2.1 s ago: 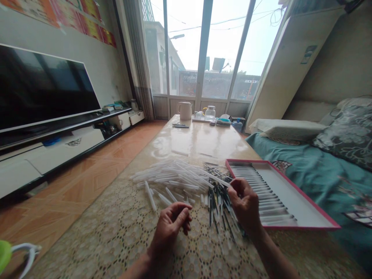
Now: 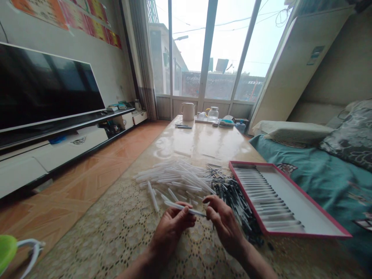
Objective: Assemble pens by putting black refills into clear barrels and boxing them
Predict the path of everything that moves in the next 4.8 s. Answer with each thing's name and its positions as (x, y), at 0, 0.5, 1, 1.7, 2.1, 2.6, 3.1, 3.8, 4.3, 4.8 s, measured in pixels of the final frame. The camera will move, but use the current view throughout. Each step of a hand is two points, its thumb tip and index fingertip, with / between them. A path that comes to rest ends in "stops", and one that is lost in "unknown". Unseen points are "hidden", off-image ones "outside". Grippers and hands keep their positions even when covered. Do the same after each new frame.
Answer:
clear pen barrel: (184, 208) (179, 202) (178, 204) (179, 204) (177, 203) (178, 204) stops
small black pen tip: hidden hidden hidden hidden (211, 198) (199, 205) (199, 205) (200, 208) stops
left hand: (187, 207)/(187, 206) (179, 203)/(180, 201) (180, 203)/(180, 201) (181, 203)/(181, 202) (181, 203)/(180, 201) (183, 204)/(182, 201) (185, 205)/(184, 202) stops
right hand: (212, 206)/(206, 205) (224, 197)/(216, 191) (220, 199)/(218, 198) (220, 198)/(218, 199) (213, 199)/(210, 197) (197, 207)/(201, 208) (198, 207)/(201, 208) (201, 205)/(202, 219) (200, 209)/(200, 216) (201, 208)/(201, 218)

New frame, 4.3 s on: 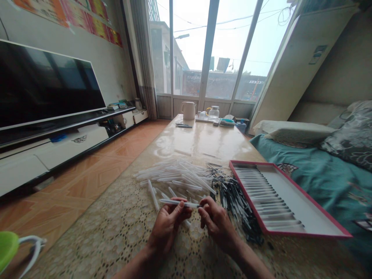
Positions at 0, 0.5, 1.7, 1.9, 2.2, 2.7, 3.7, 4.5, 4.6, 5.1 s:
clear pen barrel: (180, 204) (180, 204) (191, 202) (190, 205) (198, 198) (205, 193) (195, 207) (193, 209) (193, 209) (200, 194)
small black pen tip: (200, 205) (200, 207) (172, 202) (174, 203) hidden hidden hidden hidden hidden hidden
clear pen cap: hidden hidden hidden hidden hidden hidden (180, 202) (183, 204) (183, 206) (189, 188)
left hand: (185, 203)/(185, 202) (185, 203)/(185, 202) (182, 201)/(180, 200) (186, 203)/(183, 203) (187, 205)/(187, 199) (192, 222)/(200, 211) (184, 200)/(184, 201) (184, 203)/(185, 205) (184, 203)/(185, 205) (183, 200)/(181, 192)
right hand: (200, 208)/(200, 215) (201, 207)/(202, 217) (211, 199)/(214, 215) (205, 206)/(204, 207) (206, 206)/(203, 208) (211, 202)/(208, 203) (208, 217)/(206, 220) (201, 213)/(204, 221) (201, 212)/(204, 222) (209, 201)/(207, 207)

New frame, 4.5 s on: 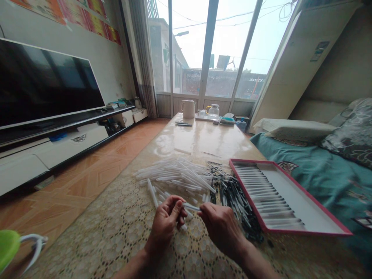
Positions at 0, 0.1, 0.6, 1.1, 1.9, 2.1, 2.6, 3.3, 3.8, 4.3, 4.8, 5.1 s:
clear pen barrel: (193, 208) (193, 208) (198, 193) (275, 207) (284, 222) (286, 226) stops
clear pen cap: (183, 203) (183, 204) (189, 187) hidden hidden hidden hidden hidden hidden hidden hidden hidden
clear pen barrel: hidden hidden hidden hidden hidden (206, 183) (212, 183) (178, 203) stops
left hand: (184, 201)/(184, 203) (184, 201)/(184, 203) (183, 199)/(181, 191) (178, 195)/(177, 192) (175, 194)/(173, 192) (173, 194)/(173, 193) (180, 198)/(180, 197) (183, 202)/(187, 200) stops
right hand: (201, 211)/(204, 219) (201, 211)/(203, 221) (208, 200)/(207, 206) (283, 206)/(276, 205) (253, 204)/(249, 205) (226, 198)/(222, 196) (221, 190)/(220, 189) (217, 216)/(208, 211) (212, 213)/(205, 215) (207, 216)/(205, 219) (210, 218)/(205, 221) (208, 219)/(204, 221)

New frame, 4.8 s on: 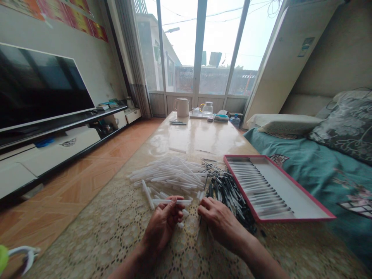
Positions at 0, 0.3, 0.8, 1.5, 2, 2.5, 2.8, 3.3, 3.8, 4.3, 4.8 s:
black pen refill: (202, 208) (202, 207) (216, 192) (195, 202) hidden hidden hidden hidden hidden hidden hidden
small black pen tip: hidden hidden hidden hidden (210, 194) (201, 203) (198, 205) stops
left hand: (178, 200)/(181, 199) (177, 199)/(181, 199) (176, 200)/(179, 197) (177, 202)/(180, 198) (175, 201)/(178, 197) (181, 202)/(184, 201) (182, 204)/(186, 202) stops
right hand: (205, 215)/(200, 218) (204, 216)/(199, 218) (225, 191)/(223, 191) (201, 204)/(198, 200) (212, 197)/(208, 195) (201, 204)/(204, 205) (198, 207)/(199, 208) (198, 206)/(198, 214) stops

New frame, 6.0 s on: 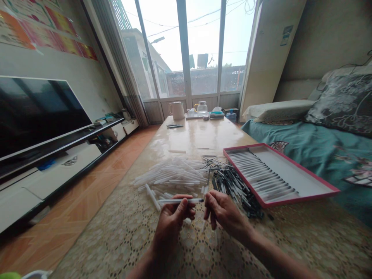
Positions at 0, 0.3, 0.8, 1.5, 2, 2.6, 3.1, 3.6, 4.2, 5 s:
clear pen barrel: (180, 201) (181, 203) (202, 184) (204, 186) (201, 191) (199, 196) (196, 201) (196, 205) (216, 174) (277, 197)
clear pen cap: hidden hidden hidden hidden (190, 200) (181, 195) (182, 198) (185, 203) hidden hidden
left hand: (189, 200)/(190, 199) (192, 202)/(190, 200) (177, 215)/(185, 210) (185, 205)/(188, 197) (185, 206)/(191, 199) (183, 196)/(182, 194) (183, 195)/(183, 197) (188, 200)/(187, 203) (180, 194)/(176, 188) (178, 192)/(176, 189)
right hand: (204, 195)/(205, 209) (200, 207)/(196, 207) (211, 192)/(208, 195) (215, 194)/(211, 194) (215, 197)/(213, 199) (217, 201)/(215, 203) (205, 204)/(207, 207) (203, 207)/(206, 217) (220, 180)/(215, 181) (285, 192)/(279, 193)

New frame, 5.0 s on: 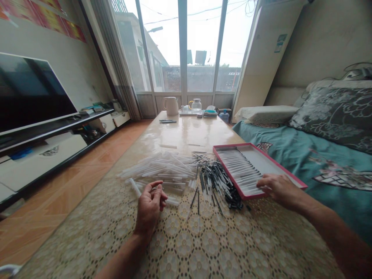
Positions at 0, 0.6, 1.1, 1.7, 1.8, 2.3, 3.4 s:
clear pen barrel: (168, 200) (168, 200) (169, 200) (172, 194) (166, 191) (164, 190) (166, 192)
black pen refill: (193, 201) (193, 201) (193, 201) (193, 201) (193, 201) (186, 202) (191, 189)
left hand: (165, 185)/(163, 182) (158, 185)/(156, 184) (159, 184)/(158, 184) (175, 192)/(178, 190) (172, 190)/(174, 188) (167, 187)/(170, 187) (168, 191)/(171, 188)
right hand: (263, 187)/(258, 189) (189, 204)/(188, 201) (184, 204)/(182, 204) (195, 199)/(193, 200) (195, 200)/(192, 200) (193, 196)/(191, 200) (191, 192)/(191, 194)

